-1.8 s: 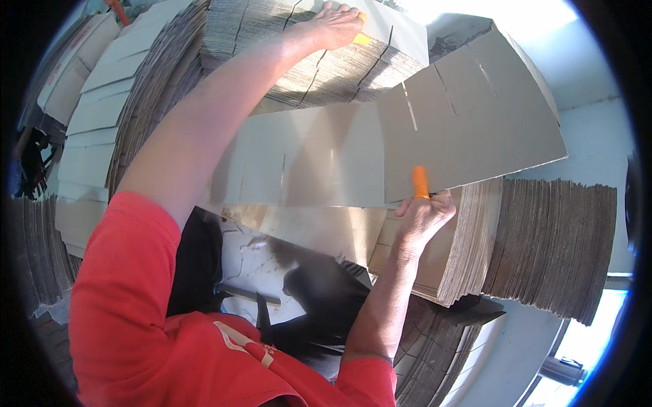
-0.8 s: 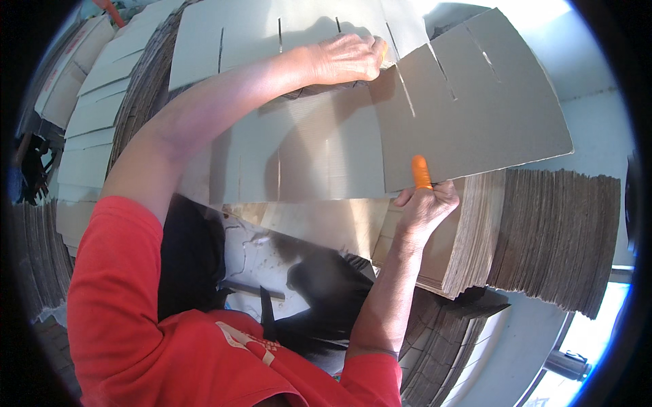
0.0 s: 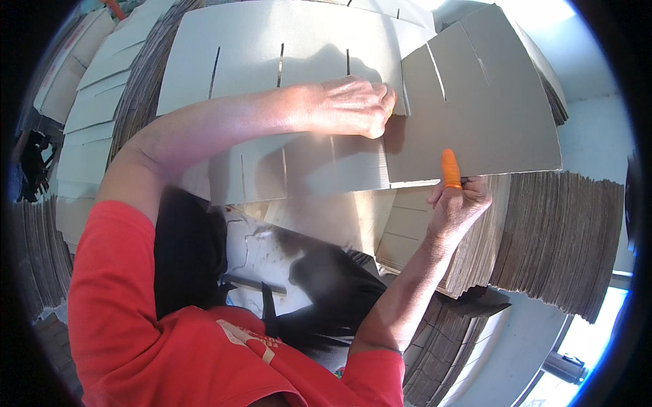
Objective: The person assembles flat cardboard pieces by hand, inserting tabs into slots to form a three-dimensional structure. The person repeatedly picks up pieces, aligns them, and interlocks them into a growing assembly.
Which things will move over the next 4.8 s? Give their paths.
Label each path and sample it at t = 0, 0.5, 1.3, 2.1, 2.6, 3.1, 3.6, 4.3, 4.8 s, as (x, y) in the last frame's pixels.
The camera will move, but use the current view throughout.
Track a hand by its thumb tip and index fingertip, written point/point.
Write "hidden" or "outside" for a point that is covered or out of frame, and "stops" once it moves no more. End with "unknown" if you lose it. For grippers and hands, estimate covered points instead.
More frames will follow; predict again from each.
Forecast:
slotted cardboard divider assembly: (469, 112) (476, 118) (444, 112) (457, 121) (459, 115) (461, 126) (439, 118) (453, 125) (452, 126)
long slotted cardboard strip: (290, 56) (289, 78) (293, 156) (306, 149) (306, 149) hidden hidden hidden hidden
long slotted cardboard strip: hidden hidden (386, 1) (293, 21) (293, 28) (298, 114) (302, 152) (317, 147) (315, 150)
long slotted cardboard strip: hidden hidden hidden hidden hidden hidden outside (308, 4) (300, 17)
left hand: (369, 110)/(380, 100) (377, 123)/(384, 110) (372, 13)/outside (369, 53)/(372, 48) (369, 65)/(372, 58) (368, 183)/(372, 175) (353, 11)/outside (379, 33)/(395, 23) (374, 45)/(386, 39)
right hand: (451, 180)/(446, 173) (466, 178)/(450, 176) (435, 187)/(426, 178) (441, 190)/(433, 179) (438, 190)/(432, 175) (434, 192)/(436, 188) (430, 180)/(424, 167) (435, 177)/(434, 164) (432, 183)/(432, 171)

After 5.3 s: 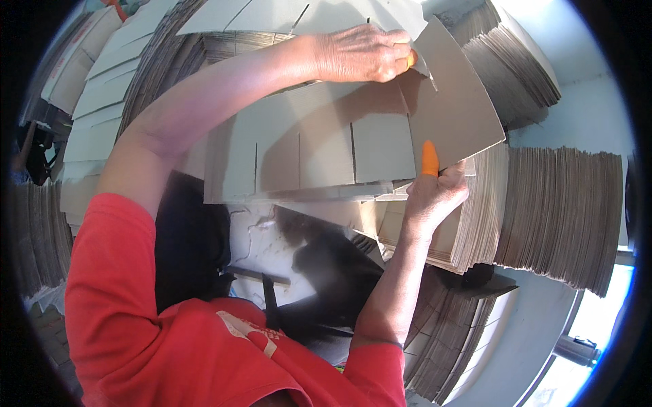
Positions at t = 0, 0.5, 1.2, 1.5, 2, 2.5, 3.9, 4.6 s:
slotted cardboard divider assembly: (450, 110) (445, 94) (363, 157) (375, 163) (374, 168) (308, 138) (294, 135) (293, 133)
long slotted cardboard strip: (316, 137) (308, 174) hidden hidden hidden hidden hidden hidden
long slotted cardboard strip: (306, 16) (295, 79) (278, 151) (293, 159) (293, 169) (274, 192) (278, 162) (279, 162)
short slotted cardboard sheet: hidden hidden (436, 165) (442, 175) (538, 159) (423, 133) (389, 132) (360, 139)
left hand: (386, 62)/(396, 57) (404, 142)/(409, 130) (302, 128)/(303, 78) (316, 152)/(323, 85) (311, 151)/(307, 145) (315, 170)/(307, 162) (305, 61)/(312, 58) (308, 61)/(317, 56)
right hand: (434, 156)/(444, 140) (434, 151)/(475, 118) (445, 129)/(456, 114) (446, 215)/(466, 206) (526, 212)/(546, 210) (478, 197)/(509, 160) (445, 194)/(472, 144) (394, 197)/(403, 134)

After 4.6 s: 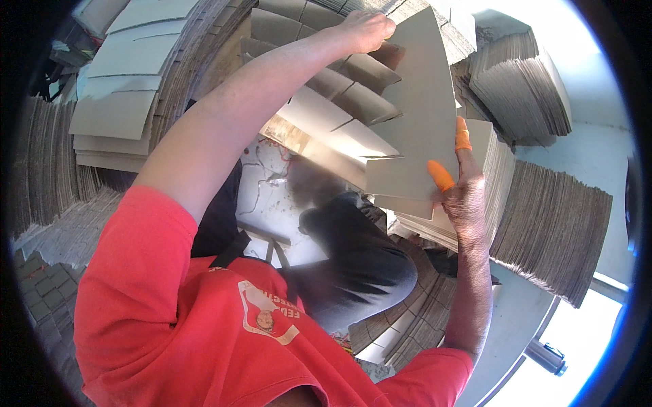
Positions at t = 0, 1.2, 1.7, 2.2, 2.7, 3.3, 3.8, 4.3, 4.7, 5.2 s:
slotted cardboard divider assembly: (341, 97) (331, 94) (377, 120) (389, 121) (370, 115) (314, 82) (309, 71) (305, 67) (302, 63) (296, 66)
long slotted cardboard strip: (321, 120) (298, 111) hidden hidden hidden hidden hidden hidden hidden hidden
short slotted cardboard sheet: (418, 117) (420, 121) (392, 132) (394, 137) (389, 121) hidden hidden hidden hidden hidden
short slotted cardboard sheet: (481, 148) (481, 148) (481, 148) (475, 173) (547, 160) (426, 89) (403, 76) (398, 71) (388, 68) (369, 78)
left hand: (374, 37)/(382, 35) (365, 141)/(363, 135) (370, 150)/(379, 133) (365, 147)/(392, 119) (329, 122)/(334, 103) (320, 119)/(324, 118) (325, 117)/(327, 116) (330, 116)/(330, 116) stops
right hand: (436, 172)/(455, 123) (440, 153)/(442, 109) (467, 182)/(477, 173) (481, 205)/(485, 211) (539, 210)/(549, 210) (477, 148)/(509, 120) (455, 135)/(487, 106) (453, 141)/(490, 107) (445, 138)/(483, 97) (421, 140)/(448, 101)

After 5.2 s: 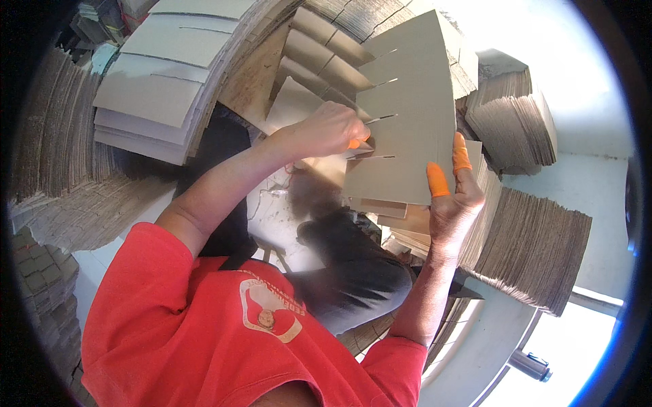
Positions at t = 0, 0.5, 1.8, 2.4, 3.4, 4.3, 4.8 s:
slotted cardboard divider assembly: (326, 86) (339, 89) (370, 126) (343, 168) (340, 132) (365, 116) (371, 146)
short slotted cardboard sheet: (407, 112) (394, 109) (401, 151) hidden hidden hidden hidden
short slotted cardboard sheet: hidden (464, 181) (529, 165) (389, 68) (347, 79) (323, 115) hidden
left hand: (353, 138)/(347, 137) (347, 133)/(352, 135) (311, 106)/(320, 85) (320, 108)/(324, 101) (320, 105)/(325, 101) (316, 105)/(333, 91) (345, 99)/(392, 93)
right hand: (431, 163)/(456, 133) (407, 153)/(403, 117) (510, 214)/(540, 208) (426, 141)/(460, 93) (374, 128)/(396, 88) (354, 137)/(375, 109) (362, 185)/(378, 165)

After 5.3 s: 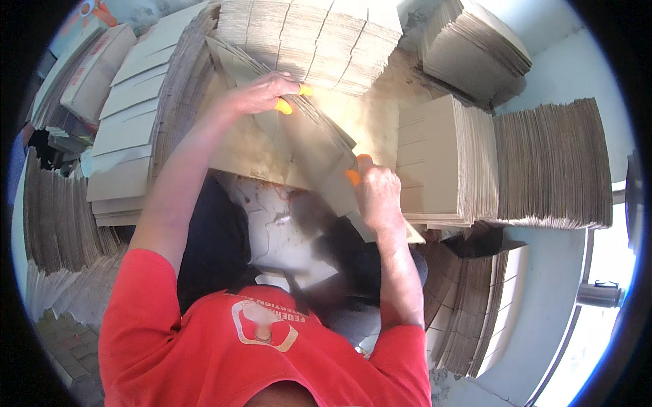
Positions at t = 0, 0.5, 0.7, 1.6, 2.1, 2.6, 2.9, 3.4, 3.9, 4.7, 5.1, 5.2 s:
slotted cardboard divider assembly: (311, 132) (310, 13) outside (139, 96) (134, 90) stops
short slotted cardboard sheet: (426, 158) (426, 158) (426, 158) (426, 158) (485, 97) (462, 63) (421, 61) (431, 55) (433, 56) (426, 51) (427, 62) (419, 53)
long slotted cardboard strip: hidden hidden hidden outside outside (342, 2) (293, 4) (295, 15) (303, 26) (292, 91) (309, 104) (300, 105)
long slotted cardboard strip: hidden hidden hidden hidden hidden hidden hidden hidden hidden hidden (363, 10) (348, 9)
left hand: (290, 111)/(308, 95) (308, 10)/(305, 9) outside (191, 43)/(181, 42) (293, 16)/(289, 1) (335, 21)/(334, 14) (337, 11)/(338, 12) (336, 45)/(338, 40) (344, 67)/(351, 57) (353, 150)/(357, 131) (342, 18)/outside (334, 18)/(332, 8)
right hand: (347, 174)/(360, 166) (468, 171)/(503, 158) (479, 148)/(507, 135) (452, 166)/(465, 164) (501, 158)/(503, 148) (469, 113)/(468, 113) (438, 113)/(433, 107) (431, 116)/(421, 100) (433, 119)/(422, 99) (411, 121)/(404, 106) (408, 131)/(398, 113) (404, 128)/(393, 111)

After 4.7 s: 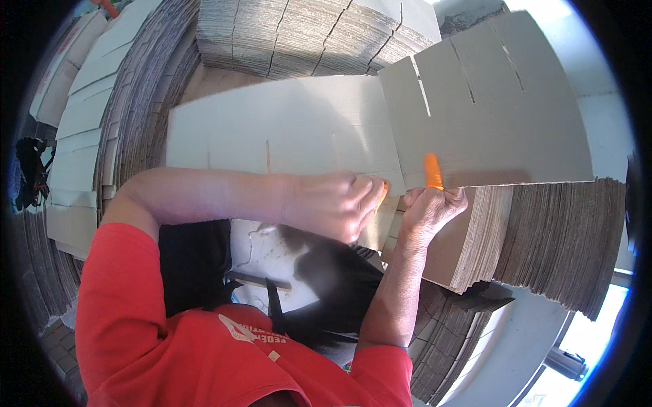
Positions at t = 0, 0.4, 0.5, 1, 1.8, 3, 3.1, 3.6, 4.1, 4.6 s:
short slotted cardboard sheet: (484, 110) (478, 119) (471, 103) (483, 121) (483, 116) (465, 114) (465, 114) (463, 127) (459, 130) (447, 127)
long slotted cardboard strip: (285, 127) (307, 141) (295, 141) (308, 141) (298, 166) hidden hidden hidden hidden hidden
long slotted cardboard strip: hidden (402, 11) (382, 6) (309, 18) (298, 60) (311, 144) (311, 144) (302, 167) hidden hidden
long slotted cardboard strip: hidden hidden hidden hidden hidden (312, 8) (312, 10) (305, 49) (319, 140) (315, 141)
left hand: (353, 207)/(363, 186) (372, 17)/outside (361, 14)/outside (371, 43)/(379, 30) (368, 120)/(384, 108) (374, 38)/(387, 32) (373, 42)/(385, 36) (373, 123)/(377, 113) (400, 37)/(395, 8) (379, 20)/(374, 12)
right hand: (433, 184)/(430, 164) (425, 191)/(419, 167) (421, 187)/(414, 163) (427, 195)/(422, 180) (453, 180)/(439, 172) (431, 192)/(424, 191) (431, 192)/(423, 191) (436, 187)/(430, 175) (436, 195)/(430, 169) (426, 189)/(416, 177)

